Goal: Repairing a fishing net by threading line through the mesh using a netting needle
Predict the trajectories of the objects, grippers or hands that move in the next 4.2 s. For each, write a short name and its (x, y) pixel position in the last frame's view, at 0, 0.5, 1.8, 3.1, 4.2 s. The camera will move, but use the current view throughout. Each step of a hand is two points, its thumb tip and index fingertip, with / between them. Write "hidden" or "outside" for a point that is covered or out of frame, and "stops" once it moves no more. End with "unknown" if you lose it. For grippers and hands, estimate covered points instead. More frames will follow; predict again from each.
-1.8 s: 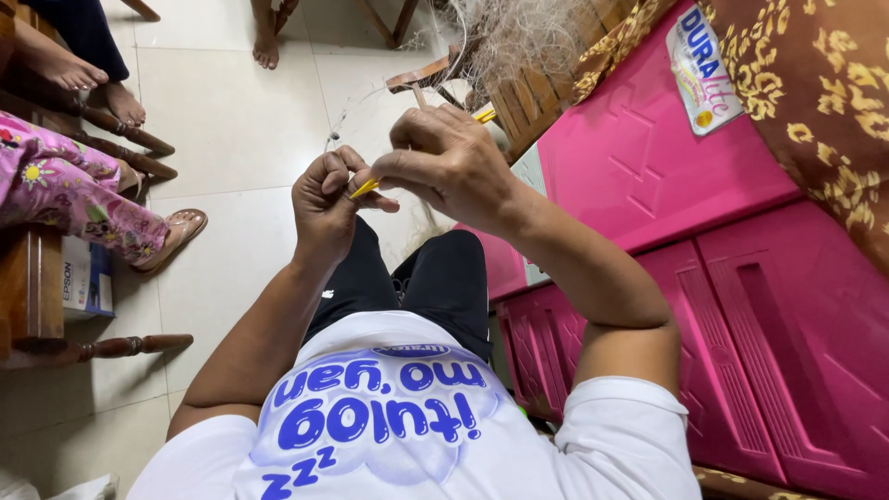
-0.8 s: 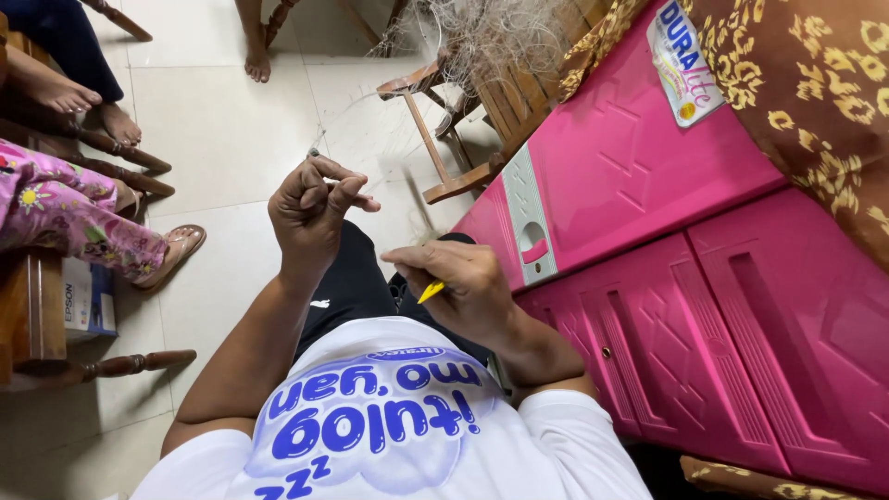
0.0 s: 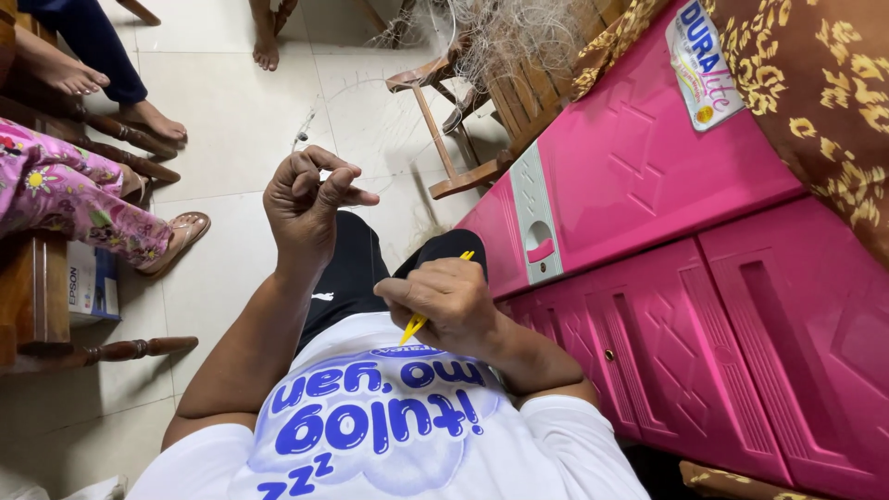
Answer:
yellow netting needle: (433, 300) (402, 289) (398, 308) (449, 178) (377, 297)
clear nylon fishing net: (511, 36) (507, 41) (505, 61) (503, 50) (505, 69)
left hand: (342, 171)/(308, 204) (329, 187)/(323, 204) (369, 210)/(343, 197) (344, 185)/(320, 190) (369, 203)/(337, 207)
right hand: (388, 296)/(377, 297) (358, 289)/(345, 282) (354, 303)/(337, 294) (411, 175)/(404, 158) (371, 372)/(356, 369)

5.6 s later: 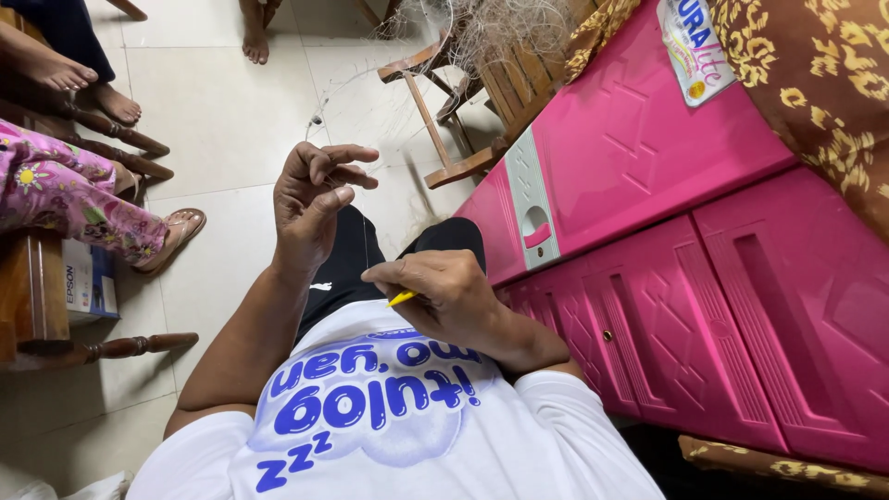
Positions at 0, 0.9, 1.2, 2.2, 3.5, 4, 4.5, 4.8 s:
yellow netting needle: (414, 292) (474, 289) (493, 292) (477, 154) (450, 144) (466, 143) (475, 144) (438, 164)
left hand: (346, 185)/(314, 185) (351, 198)/(317, 196) (352, 195)/(317, 195) (373, 170)/(340, 195) (370, 167)/(346, 185) (361, 161)/(357, 179) stops
right hand: (383, 284)/(366, 282) (435, 273)/(416, 266) (449, 279)/(429, 276) (430, 148)/(418, 114) (431, 145)/(413, 117) (444, 134)/(430, 101) (458, 137)/(446, 102) (410, 165)/(392, 140)

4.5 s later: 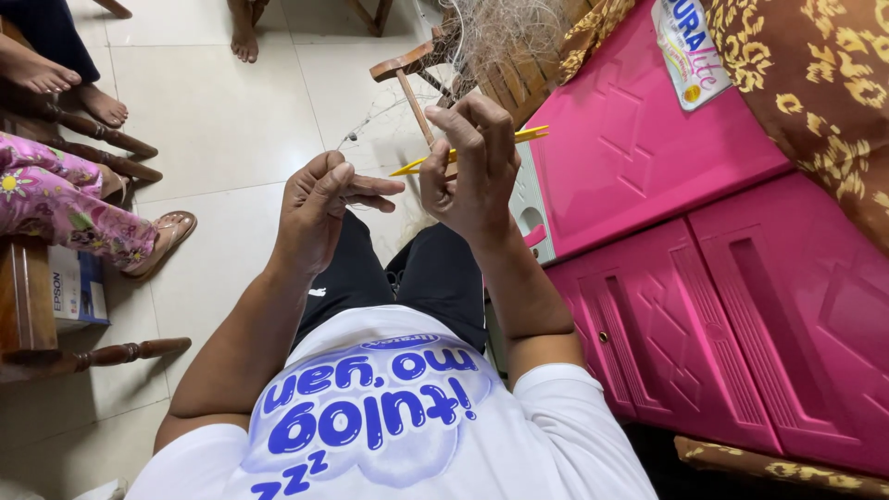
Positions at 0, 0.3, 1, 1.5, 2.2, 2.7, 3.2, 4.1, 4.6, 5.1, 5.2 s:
yellow netting needle: (467, 151) (429, 172) (349, 268) (462, 302) (423, 295) (415, 291) (402, 197) (383, 192) (385, 193) (380, 205) (383, 204)
clear nylon fishing net: (503, 31) (501, 28) (505, 7) (504, 23) (495, 29) (495, 19) (494, 54) (506, 36) (507, 40) (509, 51) (511, 52)
left hand: (345, 167)/(344, 191) (349, 171)/(344, 191) (348, 177)/(338, 198) (330, 166)/(325, 188) (329, 154)/(326, 175) (321, 151)/(330, 176) (330, 170)/(349, 189) (365, 173)/(377, 187) (367, 174)/(384, 181) (352, 176)/(367, 187) (350, 176)/(365, 191)
right hand: (450, 144)/(437, 110) (401, 173)/(382, 148) (336, 322)/(323, 335) (452, 300)/(450, 306) (400, 289)/(382, 278) (391, 286)/(376, 278) (414, 200)/(397, 186) (383, 196)/(385, 182) (386, 194)/(388, 184) (387, 197)/(382, 195) (390, 200)/(387, 195)

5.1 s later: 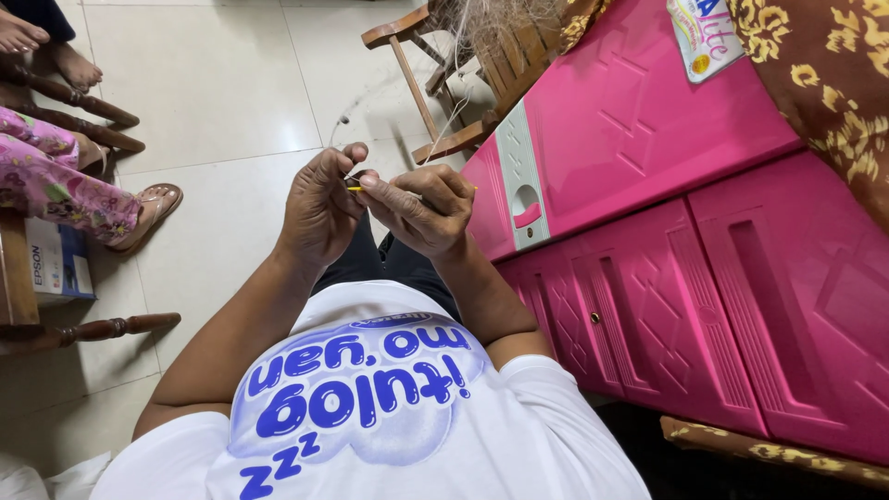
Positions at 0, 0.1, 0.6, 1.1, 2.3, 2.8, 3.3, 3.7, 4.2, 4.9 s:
yellow netting needle: (361, 189) (364, 188) (366, 196) (372, 200) (406, 233) (393, 261) (390, 270) (405, 273) (439, 231) (386, 64)
clear nylon fishing net: (503, 19) (505, 20) (510, 14) (511, 14) outside outside (489, 2) outside outside (471, 1)
left hand: (334, 155)/(350, 167) (332, 155)/(348, 172) (344, 161)/(361, 164) (353, 174)/(368, 182) (278, 152)/(289, 158) (323, 157)/(301, 165) (340, 180)/(311, 170) (334, 177)/(301, 166) (330, 168)/(293, 164) (324, 171)/(287, 171)
right hand: (369, 180)/(362, 178) (372, 183)/(368, 179) (371, 194)/(369, 187) (375, 198)/(375, 191) (410, 235)/(395, 211) (359, 256)/(347, 221) (351, 260)/(336, 224) (370, 254)/(351, 221) (433, 223)/(416, 191) (339, 91)/(341, 107)

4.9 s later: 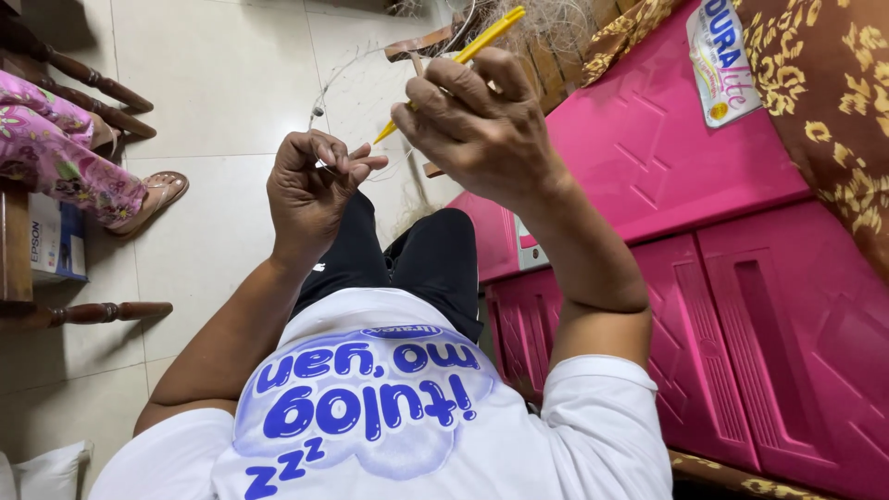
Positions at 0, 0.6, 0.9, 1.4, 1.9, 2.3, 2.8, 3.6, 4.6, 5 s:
yellow netting needle: (450, 74) (426, 89) (398, 121) (478, 287) (405, 284) (400, 300) (484, 288) (475, 158) (431, 152) (443, 151)
clear nylon fishing net: (525, 25) (531, 20) (533, 18) (525, 14) (535, 24) (539, 26) (540, 28) (542, 33) (535, 20) (532, 18)
left hand: (364, 169)/(330, 165) (371, 172)/(340, 168) (375, 172)/(339, 172) (360, 160)/(326, 159) (360, 158)/(331, 155) (352, 160)/(330, 157) (349, 160)/(327, 161) (352, 157)/(341, 158) (345, 147)/(347, 145) (346, 149)/(348, 147)
right hand: (402, 94)/(401, 109) (391, 130)/(397, 132) (377, 161)/(377, 178) (487, 296)/(471, 291) (380, 270)/(362, 261) (379, 287)/(356, 276) (444, 262)/(420, 248) (458, 166)/(423, 109) (390, 143)/(436, 101) (393, 144)/(432, 104)

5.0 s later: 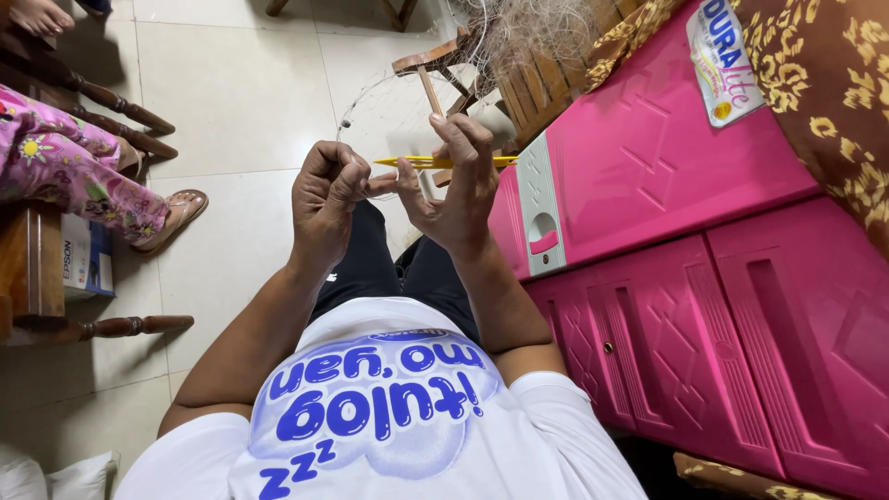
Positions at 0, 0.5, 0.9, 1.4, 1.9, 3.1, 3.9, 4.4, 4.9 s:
yellow netting needle: (444, 162) (450, 165) (435, 168) (392, 184) (526, 247) (443, 307) (445, 273) (426, 220) (409, 233)
left hand: (352, 163)/(354, 162) (355, 165)/(355, 162) (355, 165)/(357, 161) (369, 168)/(366, 167) (355, 159)/(356, 159) (390, 203)/(356, 175) (326, 169)/(334, 165) (334, 174)/(312, 144) (351, 165)/(335, 156)
right hand: (397, 157)/(432, 118) (402, 158)/(428, 119) (391, 169)/(423, 125) (366, 199)/(359, 192) (527, 254)/(538, 239) (404, 319)/(372, 311) (428, 276)/(400, 249) (434, 233)/(424, 224) (418, 246)/(392, 229)

